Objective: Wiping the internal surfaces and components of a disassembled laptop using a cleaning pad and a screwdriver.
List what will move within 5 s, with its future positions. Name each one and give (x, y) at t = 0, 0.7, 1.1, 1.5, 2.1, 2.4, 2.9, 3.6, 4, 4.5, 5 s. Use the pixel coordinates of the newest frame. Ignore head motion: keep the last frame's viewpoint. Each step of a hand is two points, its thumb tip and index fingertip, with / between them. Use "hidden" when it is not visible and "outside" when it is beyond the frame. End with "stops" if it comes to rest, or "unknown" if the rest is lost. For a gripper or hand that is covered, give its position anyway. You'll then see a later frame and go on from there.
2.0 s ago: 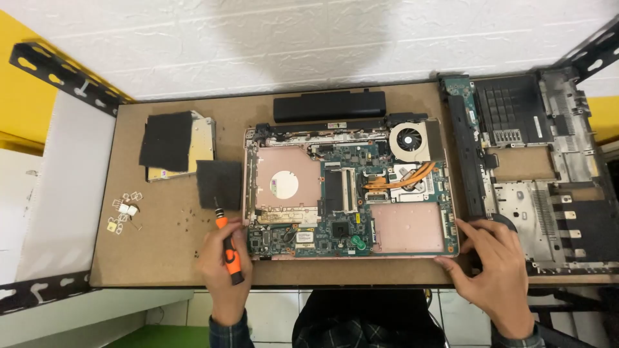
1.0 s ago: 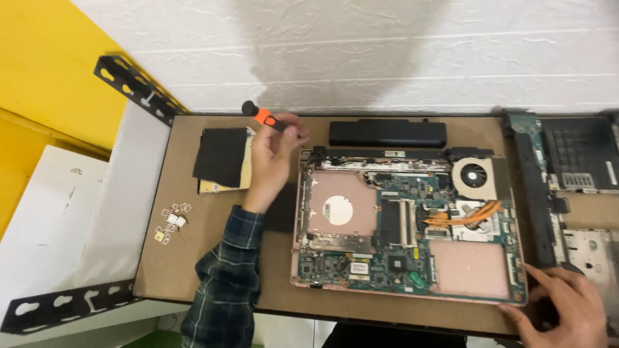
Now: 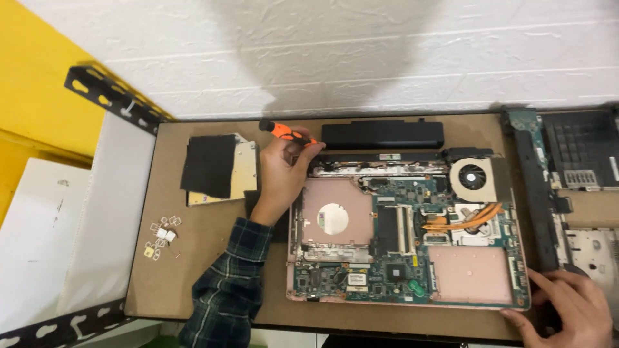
orange and black screwdriver: (293, 135) (267, 103) outside (225, 292) (226, 296) (239, 298) (227, 292) (218, 294) (229, 287) (226, 286) (252, 297)
left hand: (319, 144)/(313, 138) (308, 114)/(295, 108) (25, 168)/outside (240, 299)/(237, 280) (231, 299)/(239, 293) (248, 301)/(247, 281) (228, 298)/(232, 288) (228, 295)/(225, 294) (229, 299)/(231, 276) (217, 298)/(225, 284) (250, 305)/(252, 289)

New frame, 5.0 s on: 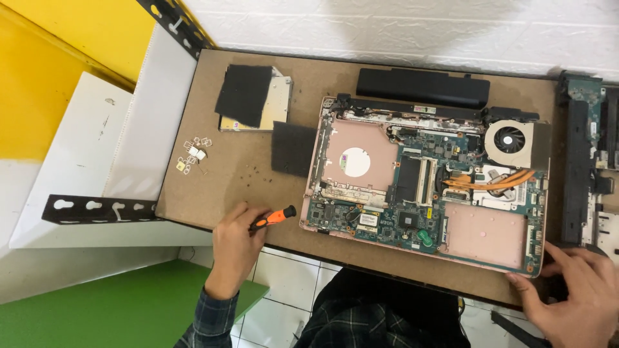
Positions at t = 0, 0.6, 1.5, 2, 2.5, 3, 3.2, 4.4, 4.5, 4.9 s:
orange and black screwdriver: (267, 219) (224, 200) (227, 200) (233, 177) (237, 173) (243, 163) (245, 163) (239, 166) (233, 164) (241, 165)
left hand: (264, 226)/(268, 212) (236, 202)/(234, 208) (235, 203)/(227, 219) (235, 182)/(237, 187) (246, 182)/(240, 185) (245, 170)/(240, 178) (249, 169)/(244, 178) (243, 175)/(251, 171) (239, 171)/(246, 167) (248, 175)/(243, 177)

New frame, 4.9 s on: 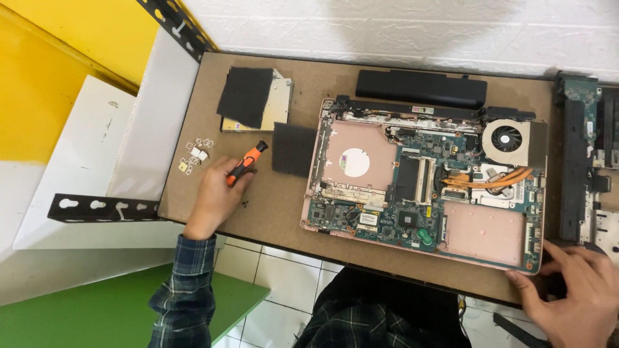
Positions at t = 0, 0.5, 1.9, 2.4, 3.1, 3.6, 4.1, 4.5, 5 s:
orange and black screwdriver: (244, 165) (250, 164) (261, 203) (266, 198) (302, 222) (305, 221) (305, 217) (308, 217) (299, 218)
left hand: (251, 175)/(245, 177) (255, 172)/(250, 172) (281, 195)/(277, 189) (278, 194)/(285, 194) (311, 211)/(311, 206) (316, 208)/(315, 202) (316, 207)/(315, 199) (318, 206)/(317, 198) (312, 206)/(313, 202)

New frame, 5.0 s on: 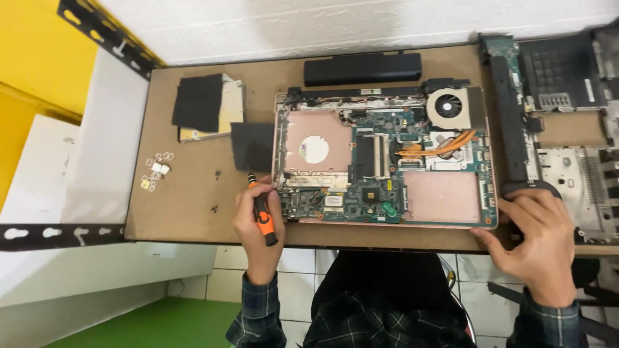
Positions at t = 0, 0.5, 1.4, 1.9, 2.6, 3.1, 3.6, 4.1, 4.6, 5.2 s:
orange and black screwdriver: (261, 208) (272, 207) (268, 215) (295, 242) (298, 244) (368, 257) (371, 250) (389, 245) (390, 245) (162, 102)
left hand: (273, 193)/(274, 190) (296, 198)/(284, 188) (285, 200)/(279, 191) (300, 223)/(305, 224) (296, 228)/(306, 224) (371, 239)/(377, 245) (391, 238)/(388, 232) (396, 228)/(398, 230) (394, 227)/(399, 229) (192, 102)/(199, 75)
right hand: (473, 226)/(496, 204) (474, 226)/(495, 204) (474, 227)/(497, 205) (473, 228)/(495, 207) (474, 226)/(496, 204) (474, 225)/(495, 205) (475, 225)/(494, 203) (474, 224)/(496, 204) (472, 224)/(496, 204) (483, 236)/(500, 196)

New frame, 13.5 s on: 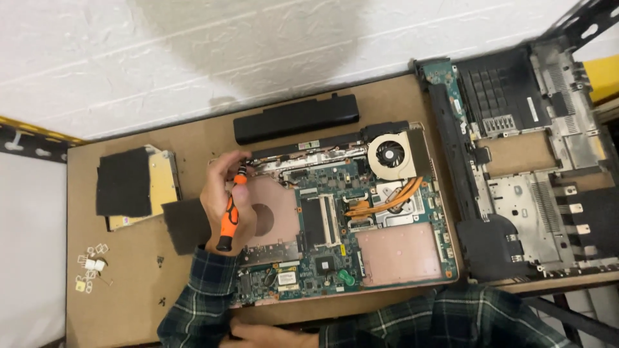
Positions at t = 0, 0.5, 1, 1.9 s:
orange and black screwdriver: (233, 206) (244, 204) (238, 202) (226, 170)
left hand: (239, 188)/(237, 156) (248, 164)/(243, 167) (259, 172)/(256, 156) (264, 174)/(254, 171)

